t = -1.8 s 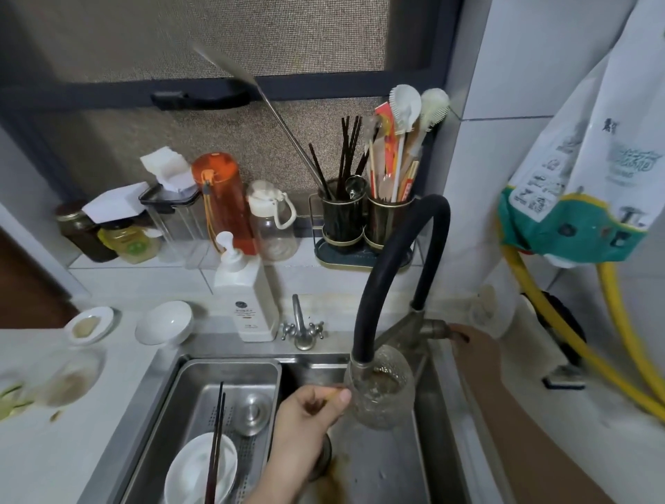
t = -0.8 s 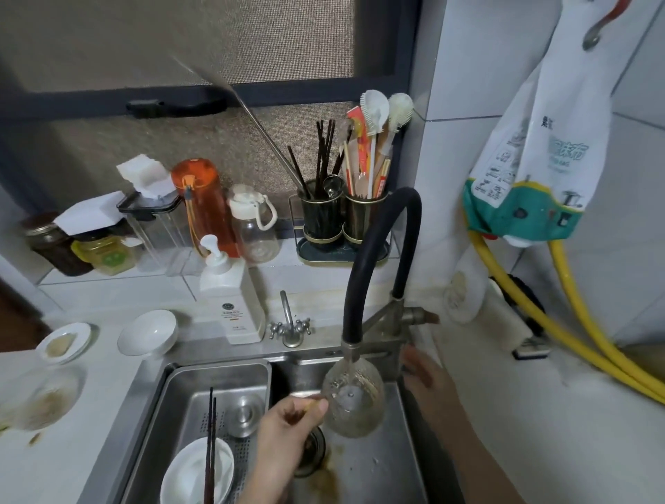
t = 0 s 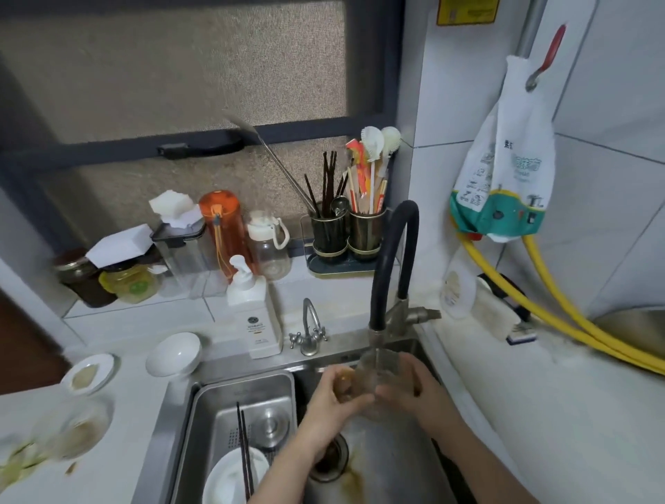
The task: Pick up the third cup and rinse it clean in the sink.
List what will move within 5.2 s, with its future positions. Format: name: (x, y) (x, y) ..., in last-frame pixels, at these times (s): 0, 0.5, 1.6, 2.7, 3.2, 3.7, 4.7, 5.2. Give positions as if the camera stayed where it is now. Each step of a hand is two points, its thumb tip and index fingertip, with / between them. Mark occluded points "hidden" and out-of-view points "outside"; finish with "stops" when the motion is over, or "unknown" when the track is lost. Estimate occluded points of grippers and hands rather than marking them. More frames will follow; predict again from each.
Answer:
clear glass cup with yellow handle: (380, 382) (368, 381) (363, 382) (371, 375) (369, 376) (363, 373) (369, 372) (369, 374)
left hand: (370, 406)/(355, 381) (366, 382)/(337, 359) (369, 349)/(350, 359) (357, 357)/(352, 360) (359, 347)/(350, 342) (358, 348)/(342, 339) (356, 335)/(358, 346) (358, 342)/(371, 353)
right hand: (370, 393)/(381, 359) (370, 380)/(376, 353) (367, 364)/(356, 371) (351, 391)/(376, 349) (361, 394)/(363, 390) (352, 390)/(341, 376) (350, 378)/(341, 390) (361, 357)/(348, 375)

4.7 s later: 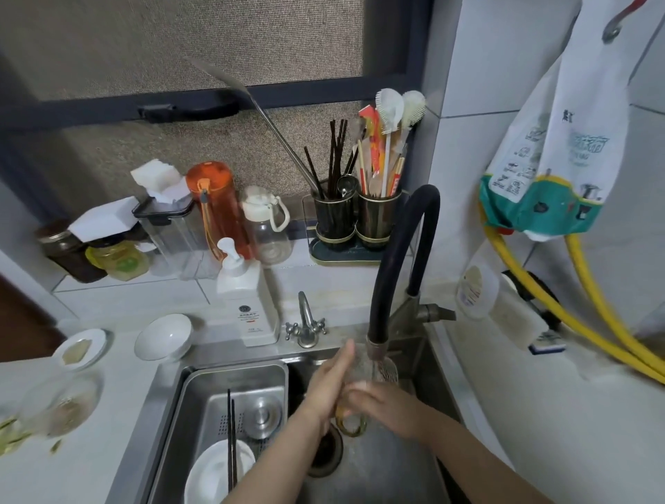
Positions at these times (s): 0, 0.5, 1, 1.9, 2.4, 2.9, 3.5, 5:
left hand: (354, 339)/(357, 348) (356, 347)/(370, 359) (354, 347)/(356, 358) (358, 354)/(356, 354) (350, 357)/(358, 360) (371, 357)/(367, 355) (356, 339)/(355, 360) (367, 383)/(358, 342)
right hand: (344, 388)/(332, 400) (358, 364)/(342, 384) (342, 365)/(326, 376) (349, 374)/(342, 377) (353, 359)/(334, 365) (362, 363)/(354, 369) (342, 394)/(329, 392) (350, 425)/(361, 356)

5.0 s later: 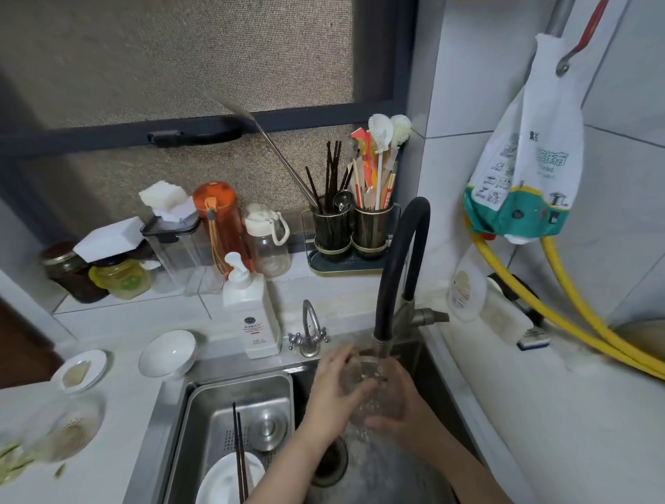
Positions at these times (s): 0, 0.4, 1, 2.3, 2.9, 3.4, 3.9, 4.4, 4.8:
clear glass cup with yellow handle: (372, 389) (385, 374) (363, 387) (376, 377) (385, 379) (384, 393) (369, 434) (359, 463) (350, 477)
left hand: (374, 381)/(363, 343) (402, 375)/(395, 351) (343, 340)/(351, 351) (398, 400)/(361, 344) (405, 405)/(375, 349) (396, 393)/(373, 364) (358, 396)/(354, 396) (343, 418)/(353, 446) (335, 428)/(337, 460)
right hand: (360, 420)/(366, 356) (371, 388)/(391, 354) (365, 400)/(368, 360) (422, 353)/(423, 330) (415, 349)/(426, 315) (377, 423)/(381, 364) (376, 425)/(384, 394) (375, 431)/(374, 457) (366, 445)/(365, 477)

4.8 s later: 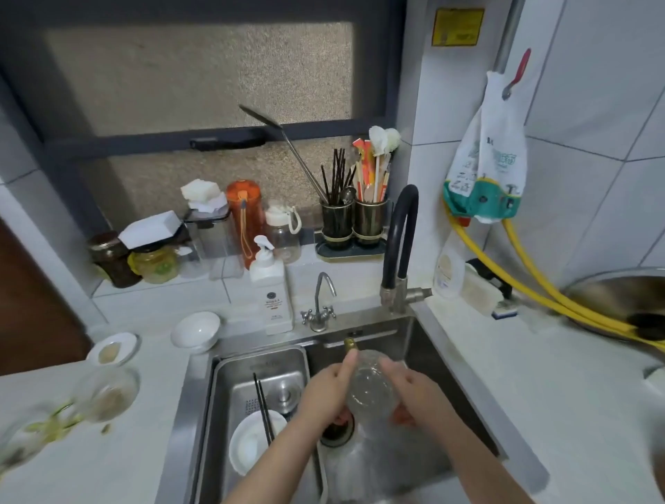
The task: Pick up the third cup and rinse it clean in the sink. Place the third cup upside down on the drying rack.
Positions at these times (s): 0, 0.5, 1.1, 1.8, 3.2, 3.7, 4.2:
clear glass cup with yellow handle: (370, 383) (373, 385) (260, 429) outside outside outside outside
left hand: (358, 348)/(358, 377) (363, 370)/(375, 378) (244, 441)/(228, 400) outside outside outside outside
right hand: (381, 356)/(381, 386) (371, 386)/(387, 344) (252, 437)/(270, 381) outside outside outside outside

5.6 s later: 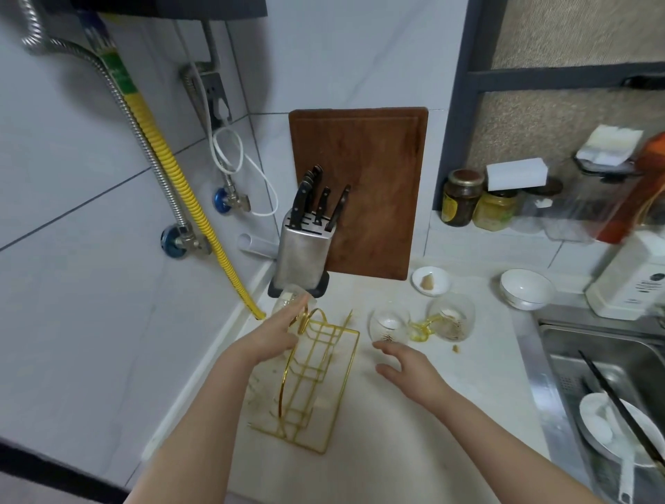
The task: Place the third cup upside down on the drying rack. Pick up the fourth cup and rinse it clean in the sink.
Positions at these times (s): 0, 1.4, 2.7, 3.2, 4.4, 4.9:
clear glass cup with yellow handle and tea residue: (450, 317) (450, 316) outside outside outside outside
gold wire cup drying rack: (304, 379) (322, 339) hidden hidden hidden hidden
clear glass cup with yellow handle: (294, 304) (308, 300) hidden hidden hidden hidden
left hand: (292, 341)/(309, 294) (432, 313)/(427, 313) outside outside outside outside
right hand: (377, 364)/(372, 341) (457, 321)/(462, 298) outside outside outside outside

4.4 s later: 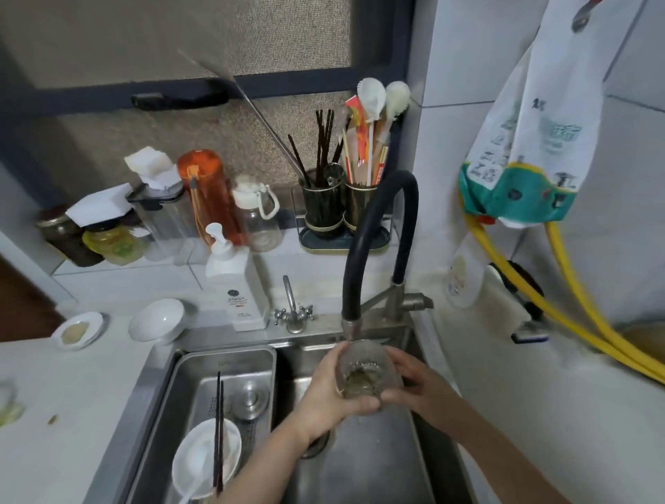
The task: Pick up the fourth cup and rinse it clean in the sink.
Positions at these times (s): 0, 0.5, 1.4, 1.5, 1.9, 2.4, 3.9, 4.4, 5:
clear glass cup with yellow handle and tea residue: (366, 373) (365, 352) (360, 354) (360, 356) (342, 360) (331, 351) (342, 370) (342, 370) (335, 377)
left hand: (378, 409)/(348, 344) (381, 379)/(353, 326) (377, 378)/(350, 325) (376, 379)/(351, 326) (360, 390)/(336, 333) (349, 381)/(324, 325) (349, 361)/(326, 329) (338, 390)/(325, 346) (332, 393)/(319, 355)
right hand: (375, 397)/(372, 348) (413, 312)/(415, 294) (428, 322)/(426, 292) (424, 324)/(426, 292) (361, 371)/(358, 333) (330, 375)/(343, 336) (342, 372)/(353, 351) (325, 397)/(348, 343) (327, 403)/(338, 356)

